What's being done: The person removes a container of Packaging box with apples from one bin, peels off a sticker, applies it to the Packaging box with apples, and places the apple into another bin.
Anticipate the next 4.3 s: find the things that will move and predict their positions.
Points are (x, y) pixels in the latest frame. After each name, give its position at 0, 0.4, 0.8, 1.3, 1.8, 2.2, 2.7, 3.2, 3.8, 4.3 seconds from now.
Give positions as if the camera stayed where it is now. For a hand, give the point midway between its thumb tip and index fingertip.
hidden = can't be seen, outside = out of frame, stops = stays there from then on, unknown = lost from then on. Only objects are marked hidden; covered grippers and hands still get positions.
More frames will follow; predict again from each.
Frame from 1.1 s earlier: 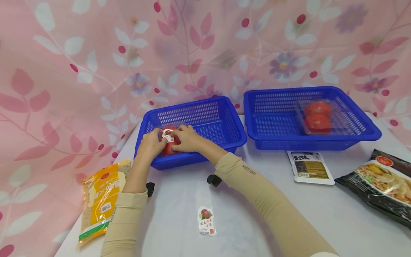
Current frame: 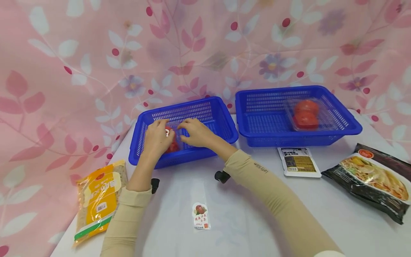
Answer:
left hand: (169, 125) (182, 124) (191, 124) (202, 123) (214, 120) (224, 115) (243, 110) (258, 110) (275, 109) (293, 115)
right hand: (178, 134) (191, 129) (200, 125) (211, 121) (222, 116) (234, 114) (252, 111) (270, 110) (289, 110) (309, 110)

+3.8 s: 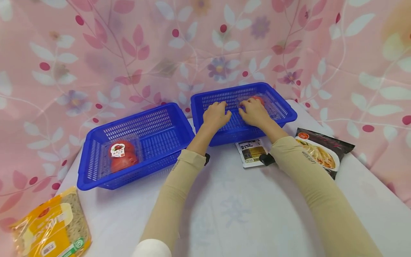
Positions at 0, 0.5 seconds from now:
left hand: (227, 108) (244, 112)
right hand: (239, 108) (256, 106)

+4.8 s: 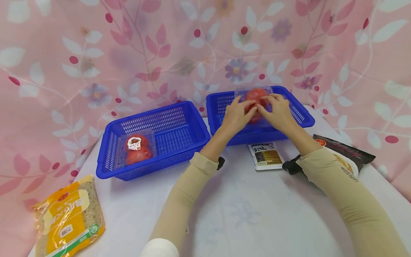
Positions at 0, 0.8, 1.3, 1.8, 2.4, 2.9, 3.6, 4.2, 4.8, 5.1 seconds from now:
clear plastic box of red apples: (256, 104) (246, 110) (239, 124) (236, 145) (228, 169) (223, 182) stops
left hand: (256, 104) (246, 119) (239, 140) (234, 166) (225, 194) (218, 206) (214, 211) (189, 200) (181, 205) (180, 207)
right hand: (260, 103) (252, 111) (247, 129) (244, 153) (236, 181) (230, 193) (231, 195) (232, 193) (225, 196) (220, 200)

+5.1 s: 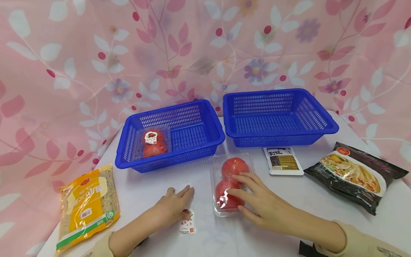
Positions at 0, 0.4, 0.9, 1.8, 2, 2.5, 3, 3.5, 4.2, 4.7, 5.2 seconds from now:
white fruit label sticker: (187, 222) (187, 221) (188, 213) (205, 192) (213, 190) (222, 187) (222, 186) (222, 190) (224, 198) (224, 196) (220, 193)
white sticker backing strip: (188, 208) (189, 208) (190, 201) (202, 175) (209, 171) (215, 170) (217, 171) (216, 172) (215, 175) (213, 177) (212, 183)
left hand: (191, 204) (190, 212) (192, 201) (209, 186) (216, 181) (224, 180) (226, 181) (225, 183) (224, 185) (220, 191) (214, 195)
right hand: (231, 200) (234, 203) (233, 203) (225, 192) (224, 187) (222, 183) (224, 186) stops

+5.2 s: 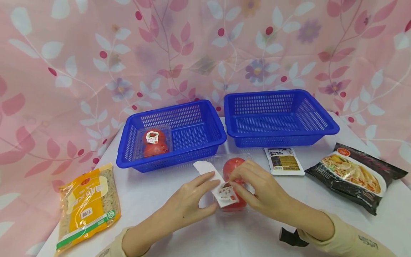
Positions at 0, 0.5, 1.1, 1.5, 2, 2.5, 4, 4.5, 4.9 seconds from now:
white fruit label sticker: (225, 192) (227, 183) (233, 177) (234, 174) stops
white sticker backing strip: (215, 182) (206, 192) (197, 198) (191, 206) (185, 191) stops
left hand: (217, 194) (207, 204) (202, 221) (198, 223) (191, 221) (194, 207) (233, 194) stops
right hand: (230, 185) (233, 177) (236, 170) (237, 166) (239, 163) (238, 164) (234, 166) (235, 167) (238, 170)

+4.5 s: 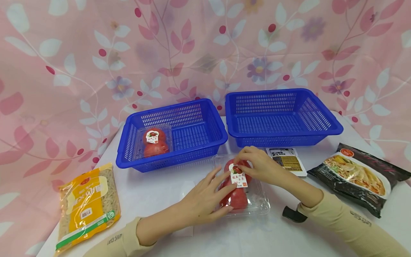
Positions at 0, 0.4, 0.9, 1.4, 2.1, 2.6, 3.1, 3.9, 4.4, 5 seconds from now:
clear plastic box of red apples: (238, 184) (238, 184) (238, 184) (238, 185) (237, 185) (234, 183) (234, 183) (234, 179) (228, 171) (220, 157)
white fruit label sticker: (238, 176) (237, 176) (237, 175) (237, 175) (237, 175) (233, 174) (233, 174) (236, 170) (232, 162) (222, 147)
left hand: (234, 198) (232, 198) (233, 199) (234, 199) (233, 200) (237, 194) (238, 192) (235, 194) (229, 187) (217, 171)
right hand: (236, 168) (239, 170) (238, 175) (239, 178) (238, 178) (236, 178) (235, 178) (238, 176) (236, 172) (228, 161)

